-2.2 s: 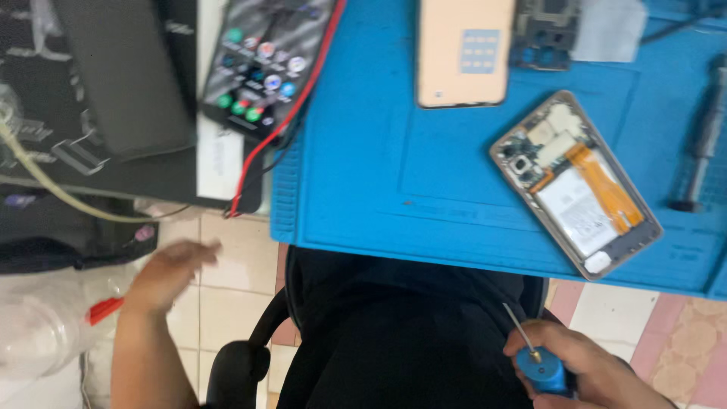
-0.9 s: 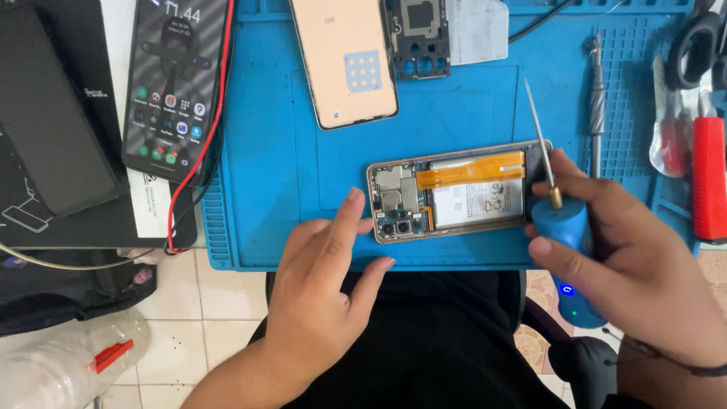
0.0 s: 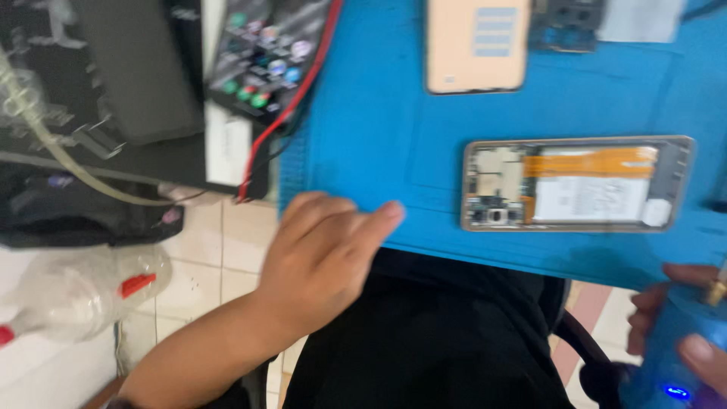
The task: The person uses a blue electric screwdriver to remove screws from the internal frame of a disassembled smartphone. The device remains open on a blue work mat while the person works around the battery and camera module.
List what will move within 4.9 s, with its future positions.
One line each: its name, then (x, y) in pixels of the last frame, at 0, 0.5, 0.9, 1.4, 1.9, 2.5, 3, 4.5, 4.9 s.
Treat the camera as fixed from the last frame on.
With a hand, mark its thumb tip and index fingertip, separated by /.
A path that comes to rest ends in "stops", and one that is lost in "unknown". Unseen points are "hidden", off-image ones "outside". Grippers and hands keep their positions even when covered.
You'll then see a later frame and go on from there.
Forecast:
blue electric screwdriver: (686, 347) (567, 323) (537, 336) (523, 363) (518, 356) (508, 355) (498, 346) (497, 326) (499, 325)
opened smartphone with exposed battery: (576, 184) (576, 184) (576, 184) (576, 184) (582, 179) (586, 177) (587, 177) (593, 179) (593, 179)
left hand: (378, 224)/(397, 205) (218, 221)/(215, 220) (172, 184)/(160, 176) (393, 329)/(415, 275) (479, 252)/(509, 108) (485, 251)/(503, 120) (489, 248)/(512, 126) (486, 239)/(515, 130) (490, 235)/(519, 124)
right hand: (674, 325)/(668, 277) (534, 310)/(508, 288) (506, 320)/(483, 278) (520, 380)/(504, 308) (515, 362)/(492, 315) (502, 362)/(485, 316) (493, 351)/(483, 308) (486, 331)/(484, 287) (488, 324)/(483, 285)

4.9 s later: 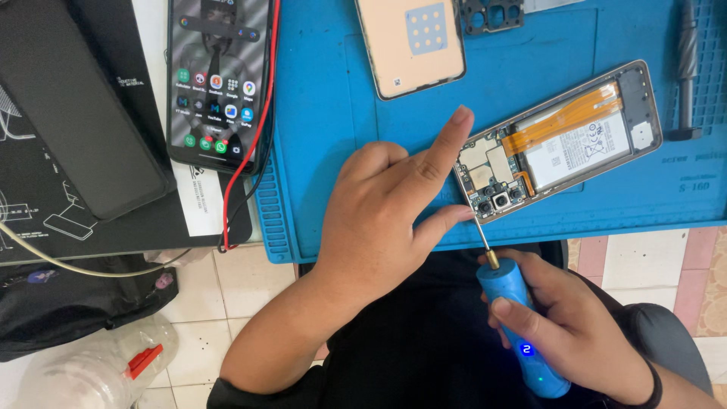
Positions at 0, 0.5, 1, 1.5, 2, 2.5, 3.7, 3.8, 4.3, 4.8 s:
blue electric screwdriver: (510, 303) (510, 299) (508, 299) (505, 298) (509, 296) (519, 299) (541, 342) (532, 339) (580, 296) (575, 285)
left hand: (474, 220)/(468, 109) (474, 212)/(459, 103) (468, 208)/(420, 91) (464, 205)/(432, 93) (468, 206)/(433, 94) (470, 206)/(425, 90) (451, 354)/(432, 344) (445, 354)/(426, 347) (296, 294)/(285, 307) (164, 244)/(126, 243)
right hand: (499, 306)/(485, 269) (499, 302)/(485, 260) (498, 302)/(484, 255) (497, 300)/(487, 259) (497, 301)/(485, 257) (505, 300)/(489, 254) (512, 367)/(499, 339) (498, 354)/(495, 345) (538, 300)/(539, 291) (542, 295)/(543, 283)

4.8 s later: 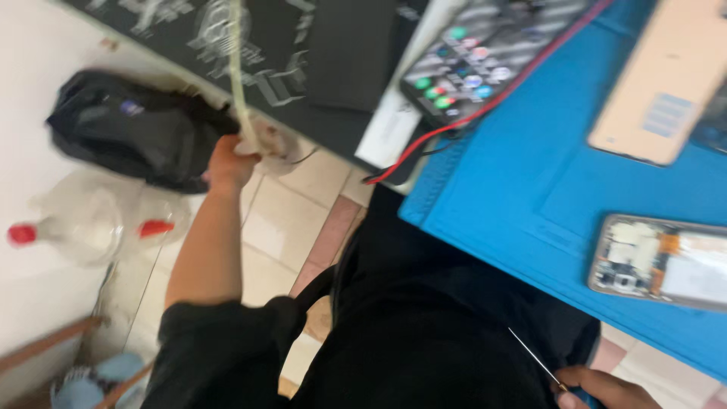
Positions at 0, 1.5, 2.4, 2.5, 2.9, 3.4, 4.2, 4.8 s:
blue electric screwdriver: (584, 399) outside outside outside outside outside (722, 312) (720, 304)
opened smartphone with exposed battery: (682, 261) (654, 268) (654, 262) (652, 261) (650, 262) (651, 262) (653, 261) (657, 259)
left hand: (268, 146)/(241, 125) (576, 287)/(607, 145) (622, 249)/(597, 128) (621, 253)/(598, 130) (616, 266)/(594, 131) (614, 272)/(595, 136) (612, 280)/(598, 140) (614, 278)/(601, 140)
right hand: (549, 389)/(552, 379) (723, 402)/outside outside outside outside outside (707, 326)/outside (693, 317)/outside

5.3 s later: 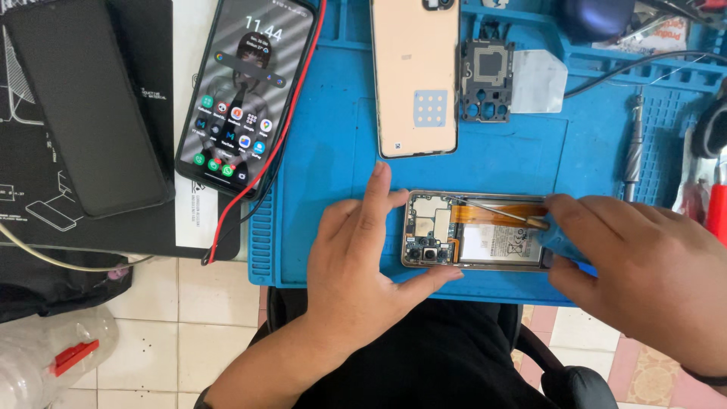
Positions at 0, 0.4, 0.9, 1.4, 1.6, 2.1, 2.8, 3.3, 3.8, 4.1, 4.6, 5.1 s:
blue electric screwdriver: (563, 244) (552, 241) (548, 235) (594, 307) (568, 356) (577, 347) (627, 319) (589, 357) (528, 383) (522, 379) (524, 371) (524, 367)
opened smartphone with exposed battery: (488, 231) (487, 231) (488, 231) (490, 232) (490, 232) (490, 232) (490, 232) (490, 232) (481, 231) (477, 228) stops
left hand: (455, 275)/(375, 165) (456, 276)/(374, 166) (457, 274)/(375, 164) (453, 291)/(447, 244) (462, 351)/(457, 335) (374, 381)/(358, 373) (166, 240)/(138, 234) (378, 403)/(383, 372) (504, 352)/(555, 297) (496, 354)/(565, 294) (494, 339)/(562, 295) (495, 336)/(564, 296)
right hand: (555, 260)/(557, 197) (552, 258)/(549, 197) (542, 251)/(541, 190) (572, 327)/(551, 253) (545, 376)/(513, 325) (541, 355)/(518, 323) (568, 315)/(557, 254) (595, 346)/(586, 288) (529, 376)/(518, 322) (523, 368)/(515, 320) (522, 359)/(511, 321) (518, 355)/(506, 314)

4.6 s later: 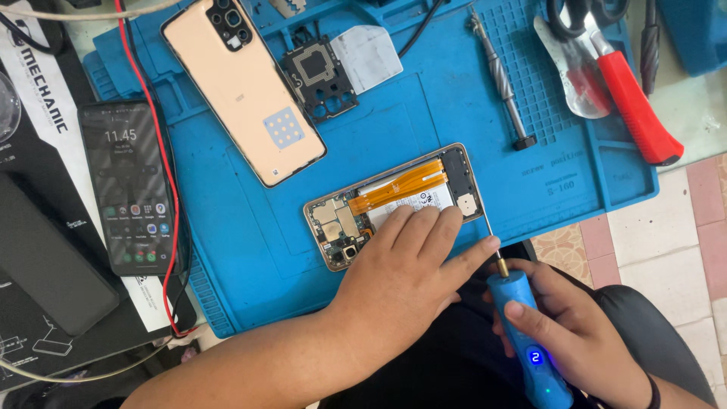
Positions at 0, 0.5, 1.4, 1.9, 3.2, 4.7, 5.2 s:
blue electric screwdriver: (519, 316) (515, 312) (517, 311) (515, 310) (513, 308) (511, 296) (509, 295)
left hand: (454, 301)/(491, 235) (455, 298)/(494, 235) (454, 297)/(493, 238) (455, 296)/(489, 238) (453, 276)/(484, 234) (459, 270)/(506, 230) (457, 273)/(504, 233)
right hand: (508, 306)/(495, 272) (500, 304)/(485, 267) (508, 302)/(494, 265) (505, 304)/(492, 264) (502, 299)/(489, 263) (508, 278)/(484, 279) (511, 277)/(484, 275)

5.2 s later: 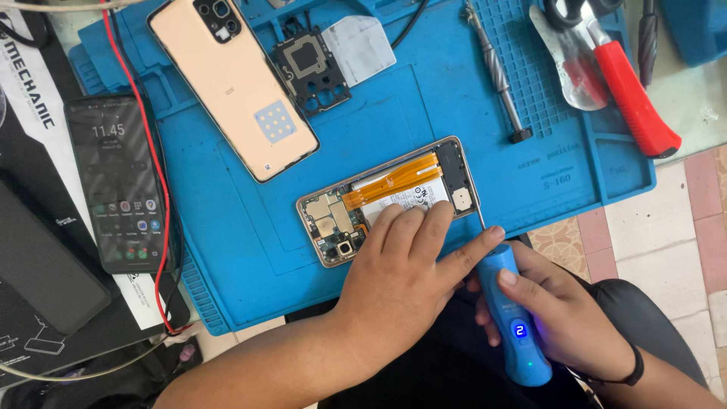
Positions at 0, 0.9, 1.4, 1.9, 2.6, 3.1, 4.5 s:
blue electric screwdriver: (505, 290) (508, 290) (513, 285) (511, 284) (497, 292) (471, 297) (451, 298)
left hand: (452, 268)/(500, 227) (457, 278)/(476, 218) (458, 277)/(477, 215) (456, 285)/(472, 214) (448, 296)/(447, 220) (430, 306)/(416, 231) (409, 303)/(384, 231)
right hand: (507, 272)/(480, 270) (511, 293)/(484, 280) (518, 283)/(488, 272) (514, 283)/(489, 276) (495, 284)/(472, 266) (466, 293)/(441, 269) (446, 294)/(424, 279)

